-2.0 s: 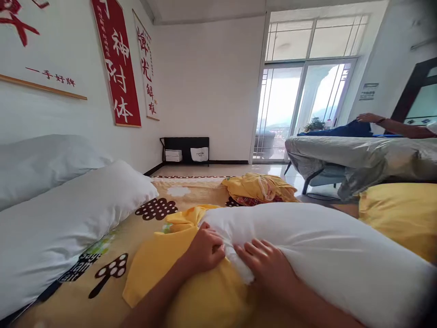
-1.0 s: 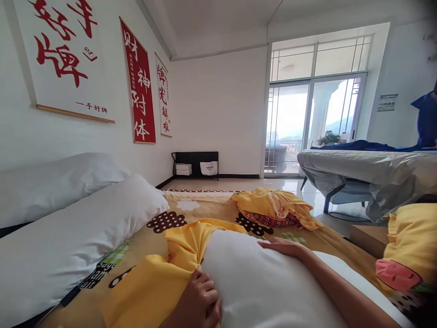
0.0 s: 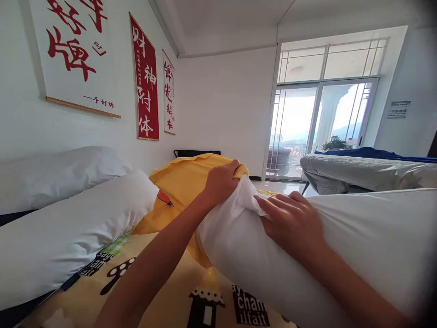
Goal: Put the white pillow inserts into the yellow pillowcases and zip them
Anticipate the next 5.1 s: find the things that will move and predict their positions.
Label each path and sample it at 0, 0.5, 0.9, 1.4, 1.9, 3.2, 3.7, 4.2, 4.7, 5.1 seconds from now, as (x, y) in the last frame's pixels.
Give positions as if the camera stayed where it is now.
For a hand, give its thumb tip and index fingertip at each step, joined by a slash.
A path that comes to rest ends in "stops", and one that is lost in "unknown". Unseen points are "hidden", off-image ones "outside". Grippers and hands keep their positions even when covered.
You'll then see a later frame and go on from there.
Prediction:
white pillow insert: (321, 255) (297, 256) (293, 251) (273, 256) (258, 249) (287, 263) (285, 260) (289, 269) (287, 277) (289, 266)
yellow pillowcase: (183, 190) (162, 213) (177, 215) (174, 219) (187, 209) (180, 219) (186, 221) (176, 225) (169, 219) (174, 221)
left hand: (235, 174)/(237, 173) (206, 199)/(205, 194) (229, 202)/(231, 200) (234, 225)/(243, 217) (173, 216)/(171, 197) (147, 180)/(150, 181) (180, 201)/(183, 182) (167, 192)/(171, 194) (183, 182)/(180, 188) (199, 195)/(200, 198)
right hand: (269, 209)/(255, 202) (234, 239)/(232, 225) (235, 227)/(235, 224) (225, 194)/(217, 184) (222, 175)/(225, 183) (259, 191)/(261, 199) (253, 187)/(253, 195) (258, 239)/(265, 223) (259, 235)/(247, 235) (248, 225)/(248, 228)

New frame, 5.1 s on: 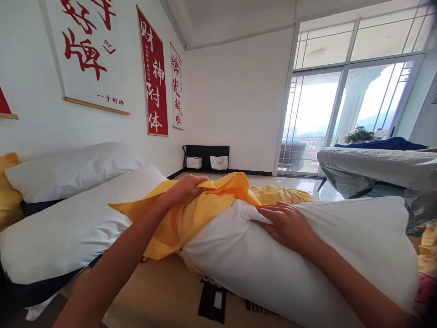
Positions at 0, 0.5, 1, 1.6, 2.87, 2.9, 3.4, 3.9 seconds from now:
white pillow insert: (300, 260) (290, 249) (294, 253) (289, 251) (293, 245) (294, 249) (281, 260) (285, 263)
yellow pillowcase: (184, 211) (182, 204) (189, 201) (181, 207) (177, 228) (176, 231) (174, 252) (178, 254)
left hand: (208, 188)/(209, 191) (167, 186)/(165, 176) (180, 207)/(182, 207) (211, 265)/(206, 266) (217, 279)/(218, 295) (217, 281)/(217, 297) (222, 300)/(224, 299) (221, 312)/(219, 311)
right hand: (258, 218)/(258, 222) (259, 208)/(268, 214) (262, 207)/(270, 213) (258, 217)/(268, 200) (273, 175)/(280, 175) (273, 180)/(279, 181) (249, 274)/(241, 251) (265, 296)/(244, 279)

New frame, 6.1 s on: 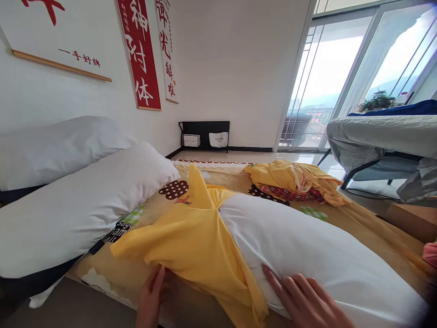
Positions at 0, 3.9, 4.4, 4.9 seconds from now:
white pillow insert: hidden (292, 246) (315, 230) (323, 250)
yellow pillowcase: (193, 241) (179, 259) (201, 232) (202, 232)
left hand: (169, 267)/(173, 272) (141, 283)/(154, 272) (162, 224)/(157, 219) unknown

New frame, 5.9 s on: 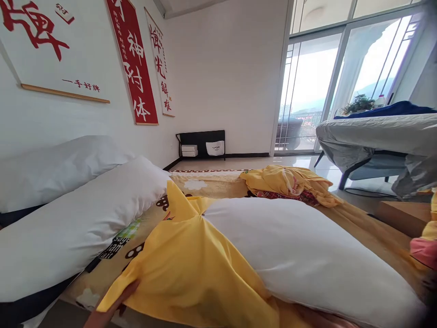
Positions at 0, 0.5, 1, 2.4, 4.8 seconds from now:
white pillow insert: (300, 251) (300, 251) (300, 251) (300, 251) (311, 254)
left hand: (139, 273)/(134, 267) (149, 256)/(145, 260) (143, 244)/(142, 254) (161, 263)/(165, 256) unknown

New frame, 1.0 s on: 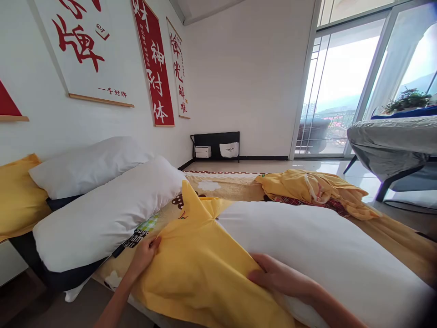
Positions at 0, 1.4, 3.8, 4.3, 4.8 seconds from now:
white pillow insert: (318, 255) (318, 255) (339, 267) (356, 249) (377, 257)
yellow pillowcase: (201, 269) (206, 268) hidden (222, 239) (215, 203)
left hand: (163, 236)/(162, 246) (180, 255)/(183, 250) unknown
right hand: (247, 278)/(245, 276) (266, 296)/(275, 312) (272, 199)/(274, 201) (286, 177)/(296, 188) (276, 197)/(289, 203)

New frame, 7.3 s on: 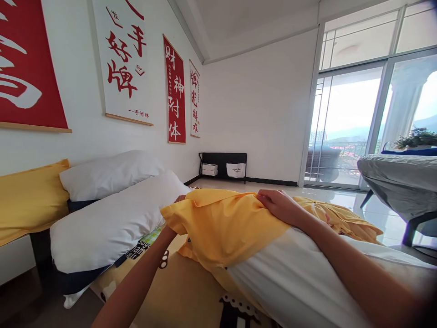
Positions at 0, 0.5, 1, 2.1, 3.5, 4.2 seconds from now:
white pillow insert: (314, 278) (323, 284) (322, 281) (326, 282) (332, 272) (329, 274)
yellow pillowcase: (222, 228) (224, 230) (234, 222) (233, 221) hidden (221, 243)
right hand: (256, 196)/(266, 206) (256, 208)/(266, 217) (283, 185)/(291, 196) (270, 192)/(273, 200) (284, 213)/(286, 210) (290, 216)/(288, 210)

